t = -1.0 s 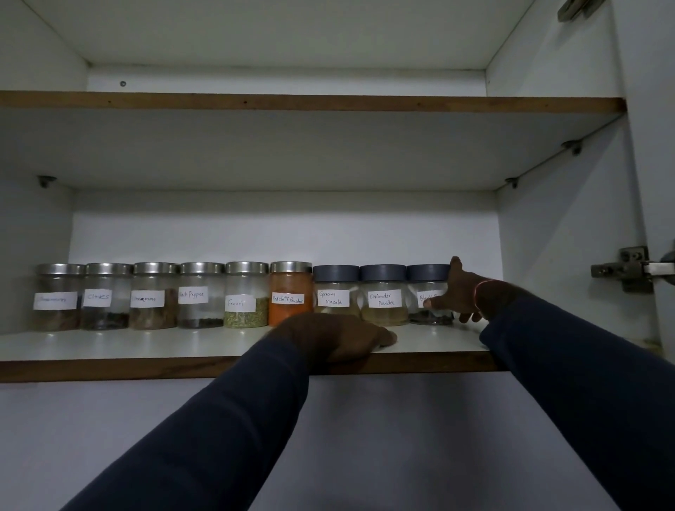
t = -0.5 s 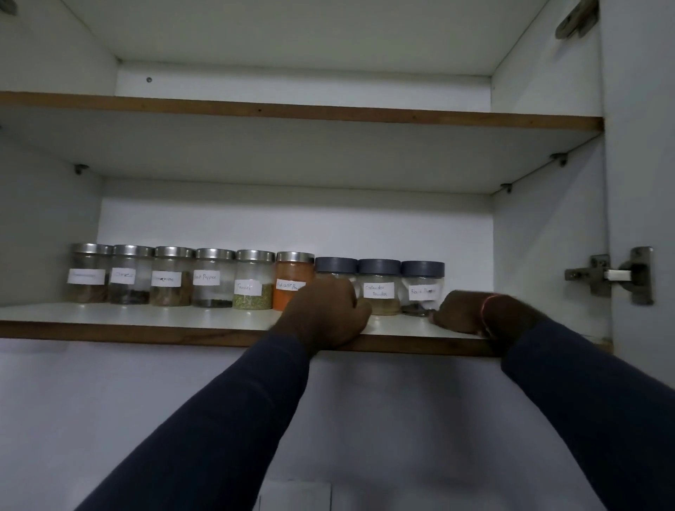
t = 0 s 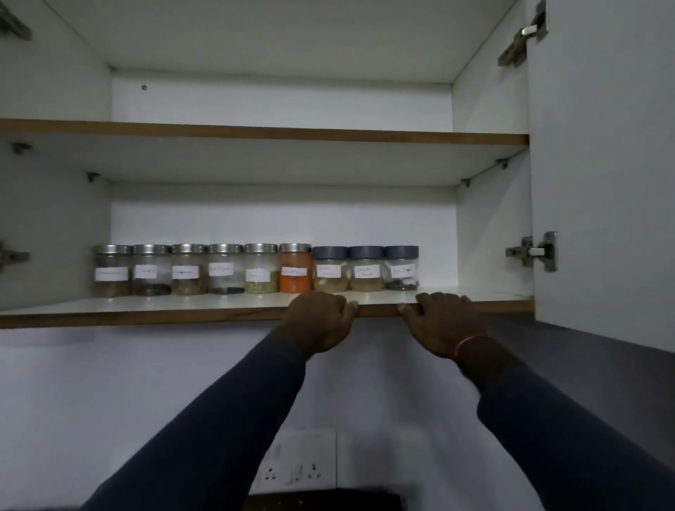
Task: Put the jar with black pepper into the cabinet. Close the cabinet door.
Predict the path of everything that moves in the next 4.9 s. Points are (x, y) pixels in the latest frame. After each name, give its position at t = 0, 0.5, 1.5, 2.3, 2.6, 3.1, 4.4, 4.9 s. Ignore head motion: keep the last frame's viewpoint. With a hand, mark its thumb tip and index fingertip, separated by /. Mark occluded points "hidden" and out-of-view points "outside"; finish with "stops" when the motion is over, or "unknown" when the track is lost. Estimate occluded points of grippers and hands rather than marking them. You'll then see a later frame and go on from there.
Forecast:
wood-grain cabinet door with white interior: hidden outside outside (106, 152) (116, 164) (106, 157) (119, 145) (119, 145)
wood-grain cabinet door with white interior: (605, 169) (605, 169) (605, 169) (605, 169) (605, 169) (605, 169) outside (444, 132)
left hand: (354, 298)/(341, 317) outside unknown
right hand: (402, 302)/(418, 309) (65, 321)/(115, 275) unknown

